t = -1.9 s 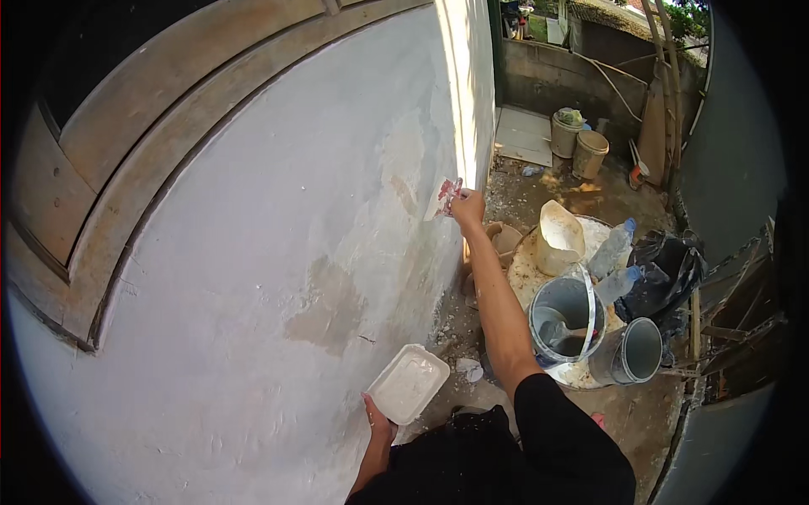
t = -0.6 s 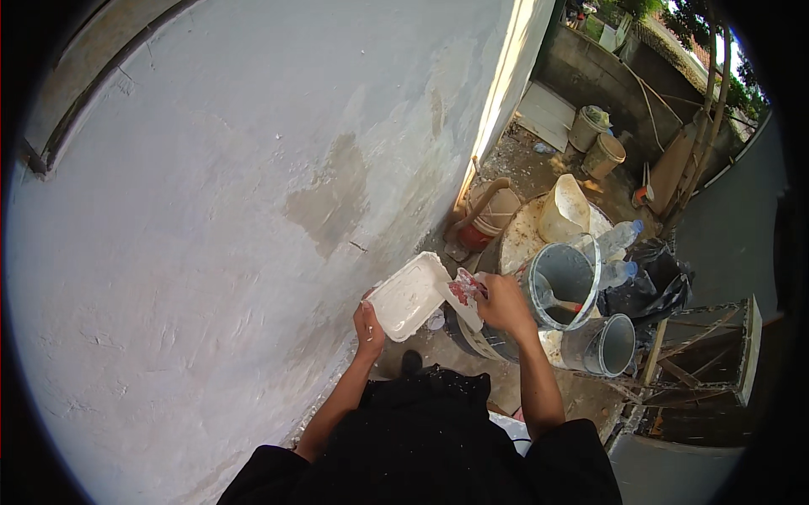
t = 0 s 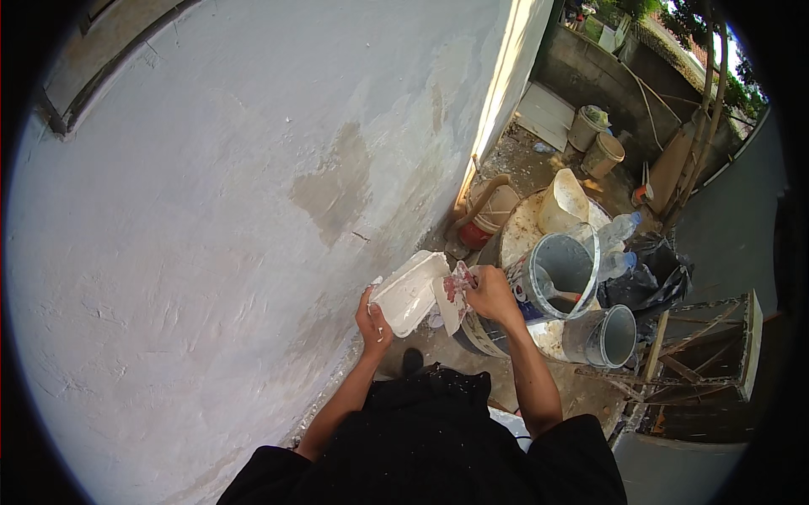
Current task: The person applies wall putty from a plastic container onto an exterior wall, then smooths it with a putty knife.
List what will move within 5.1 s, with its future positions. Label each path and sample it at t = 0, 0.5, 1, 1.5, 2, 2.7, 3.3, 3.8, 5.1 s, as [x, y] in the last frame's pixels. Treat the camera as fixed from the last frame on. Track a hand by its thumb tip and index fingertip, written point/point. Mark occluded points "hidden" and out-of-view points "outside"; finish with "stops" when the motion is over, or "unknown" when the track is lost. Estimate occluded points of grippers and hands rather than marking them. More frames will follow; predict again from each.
red putty knife: [454, 290] [433, 309] [426, 314] [429, 307] [436, 263] [414, 172] [419, 181] [415, 173] [406, 150]
white rectangular plastic putty container: [410, 292] [409, 290] [413, 289] [412, 284] [391, 295] [373, 314] [373, 318] [379, 316] [372, 323]
left hand: [372, 303]/[373, 285] [368, 300]/[369, 283] [369, 296]/[373, 282] [368, 288]/[382, 279] [347, 293]/[371, 288] [326, 316]/[348, 307] [325, 321]/[349, 312] [331, 319]/[355, 310] [325, 329]/[350, 317]
right hand: [472, 288]/[472, 285] [452, 303]/[454, 298] [442, 310]/[440, 310] [448, 303]/[439, 303] [452, 272]/[443, 256] [426, 183]/[426, 179] [423, 185]/[420, 177] [418, 176]/[414, 168] [410, 151]/[406, 145]

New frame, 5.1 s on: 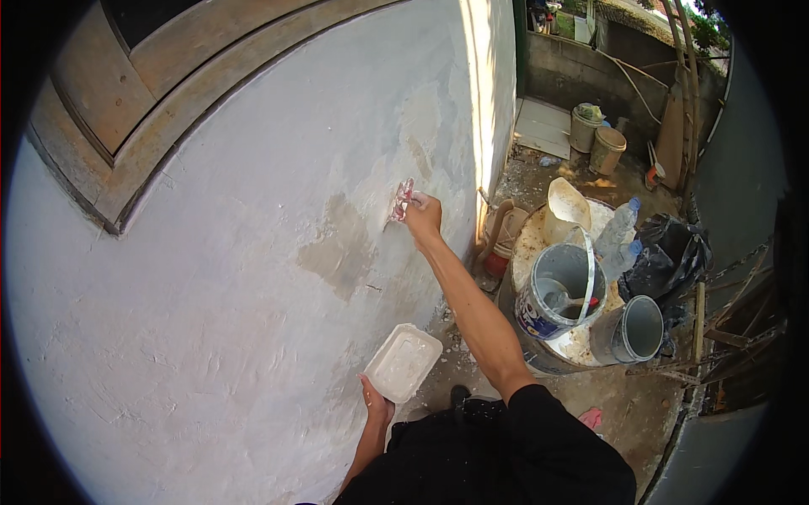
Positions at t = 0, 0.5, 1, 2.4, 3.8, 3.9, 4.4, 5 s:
red putty knife: [401, 202] [445, 254] [460, 316] [437, 342] [431, 270] [420, 255] [416, 241] [403, 239]
white rectangular plastic putty container: [403, 362] [412, 337] [416, 332] [421, 317] [413, 344] [411, 351] [401, 355] [403, 357]
left hand: [360, 373]/[383, 360] [370, 350]/[389, 340] [382, 348]/[384, 333] [384, 340]/[373, 324] [372, 352]/[389, 345] [370, 358]/[388, 351] [361, 365]/[378, 357] unknown
right hand: [404, 202]/[400, 197] [465, 252]/[459, 246] [474, 316]/[479, 312] [456, 334]/[449, 336] [442, 273]/[439, 266] [424, 260]/[424, 255] [427, 251]/[428, 249] [407, 243]/[402, 238]

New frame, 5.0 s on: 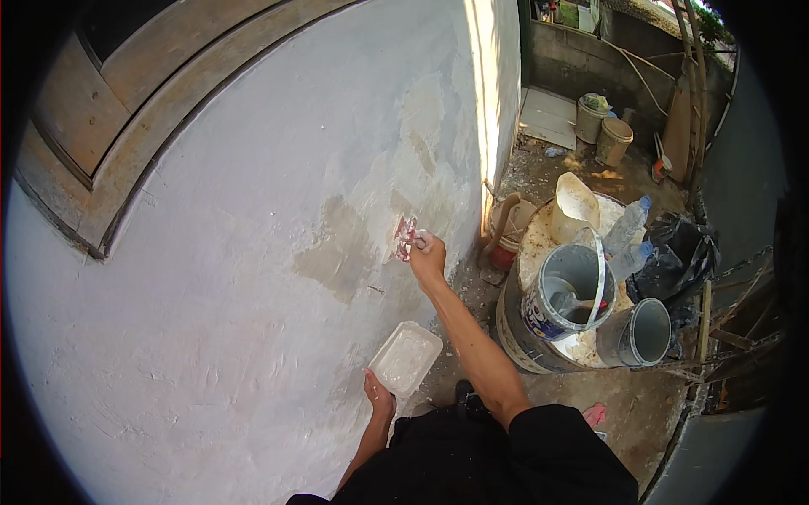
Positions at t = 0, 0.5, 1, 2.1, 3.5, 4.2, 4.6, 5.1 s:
red putty knife: [404, 239] [427, 224] [395, 244] [404, 221] [459, 322] [439, 346] [436, 342] [434, 338]
white rectangular plastic putty container: [406, 357] [408, 358] [398, 360] [414, 349] [420, 329] [423, 321] stops
right hand: [409, 243]/[404, 237] [438, 231]/[436, 224] [393, 248]/[392, 247] [418, 228]/[414, 220] [474, 322]/[480, 319] [459, 339]/[457, 335] [454, 338]/[452, 333] [454, 335]/[451, 331]

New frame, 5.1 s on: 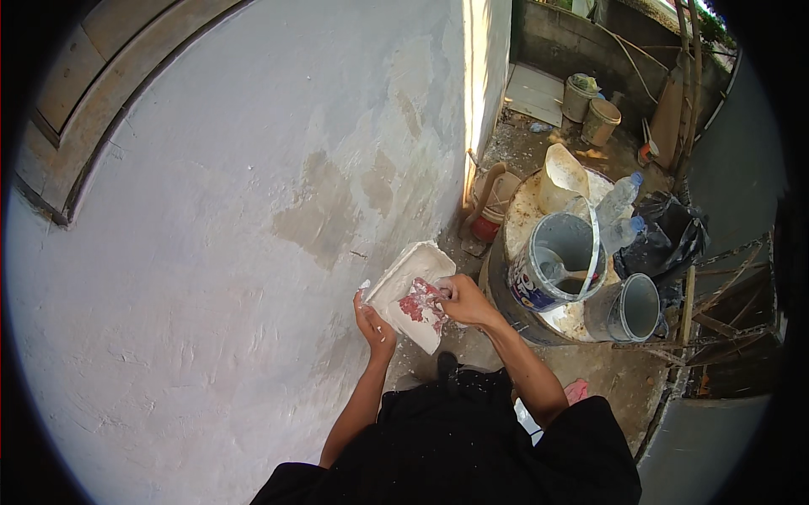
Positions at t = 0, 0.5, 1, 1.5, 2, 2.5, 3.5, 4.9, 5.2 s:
red putty knife: [420, 307] [413, 304] [413, 304] [421, 309] [405, 281] [354, 275] [364, 266] [391, 238] [368, 247]
white rectangular plastic putty container: [409, 285] [411, 284] [413, 285] [414, 289] [395, 329] [385, 353] [385, 350] hidden [375, 352]
right hand: [441, 303]/[437, 299] [436, 302]/[430, 298] [431, 299]/[424, 300] [439, 304]/[428, 301] [419, 286]/[410, 277] [348, 287]/[352, 289] [372, 274]/[364, 268] [401, 261]/[398, 250] [380, 268]/[373, 252]

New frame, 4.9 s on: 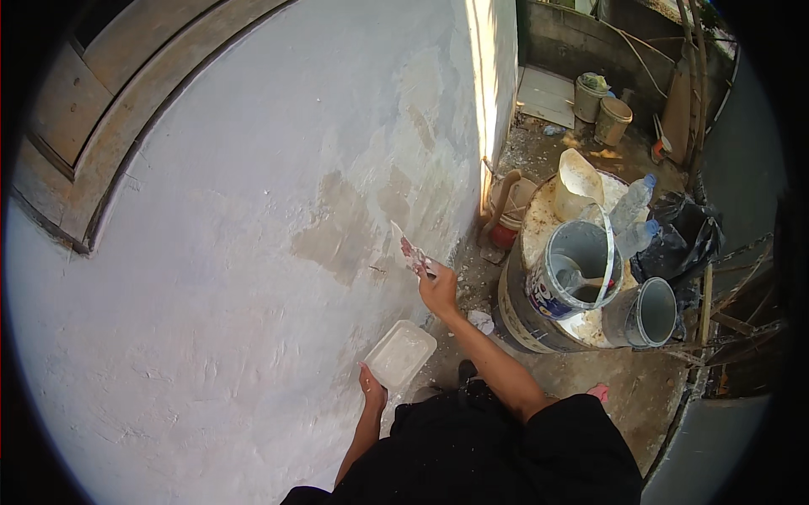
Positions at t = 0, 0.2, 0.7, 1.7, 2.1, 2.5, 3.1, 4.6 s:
red putty knife: [410, 252] [388, 262] [387, 264] [393, 245] [399, 265] [419, 284] [454, 309] [427, 344]
white rectangular plastic putty container: hidden [396, 364] [394, 357] [400, 359] [400, 356] [406, 346] [423, 325] [426, 316]
right hand: [420, 275]/[417, 264] [400, 282]/[393, 267] [400, 285]/[393, 272] [401, 254]/[399, 250] [407, 275]/[403, 270] [433, 293]/[429, 285] [473, 319]/[474, 312] [443, 340]/[435, 335]

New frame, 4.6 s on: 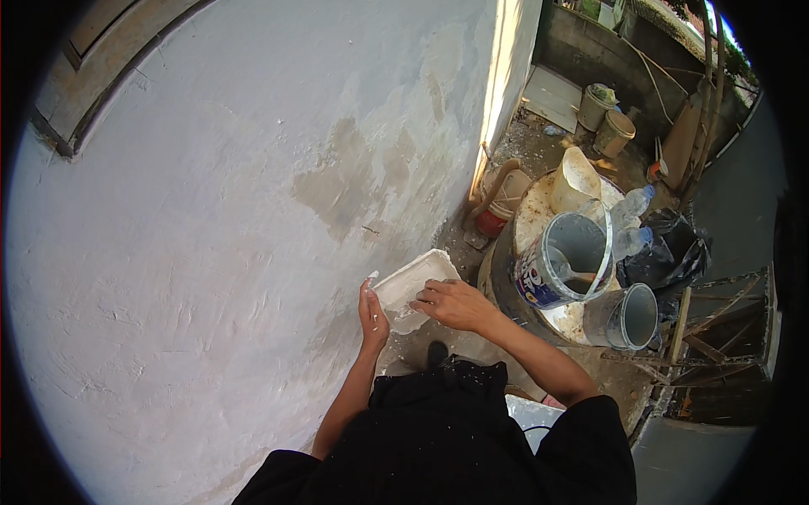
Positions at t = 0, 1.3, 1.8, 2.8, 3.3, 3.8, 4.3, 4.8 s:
red putty knife: [412, 313] [435, 285] [446, 281] [431, 306] [422, 284] [360, 263] [319, 248] [380, 273]
white rectangular plastic putty container: [412, 285] [406, 284] [409, 277] [413, 278] [389, 309] [390, 325] [381, 329] [379, 340]
left hand: [370, 292]/[373, 278] [370, 291]/[363, 275] [374, 294]/[362, 273] [376, 291]/[366, 272] [358, 313]/[360, 305] [349, 331]/[353, 325] [346, 341]/[348, 331] [345, 341]/[350, 335]
right hand: [430, 311]/[421, 305] [450, 287]/[450, 282] [462, 277]/[463, 274] [443, 300]/[437, 303] [435, 289]/[427, 281] [362, 277]/[361, 272] [314, 273]/[319, 266] [381, 285]/[379, 279]

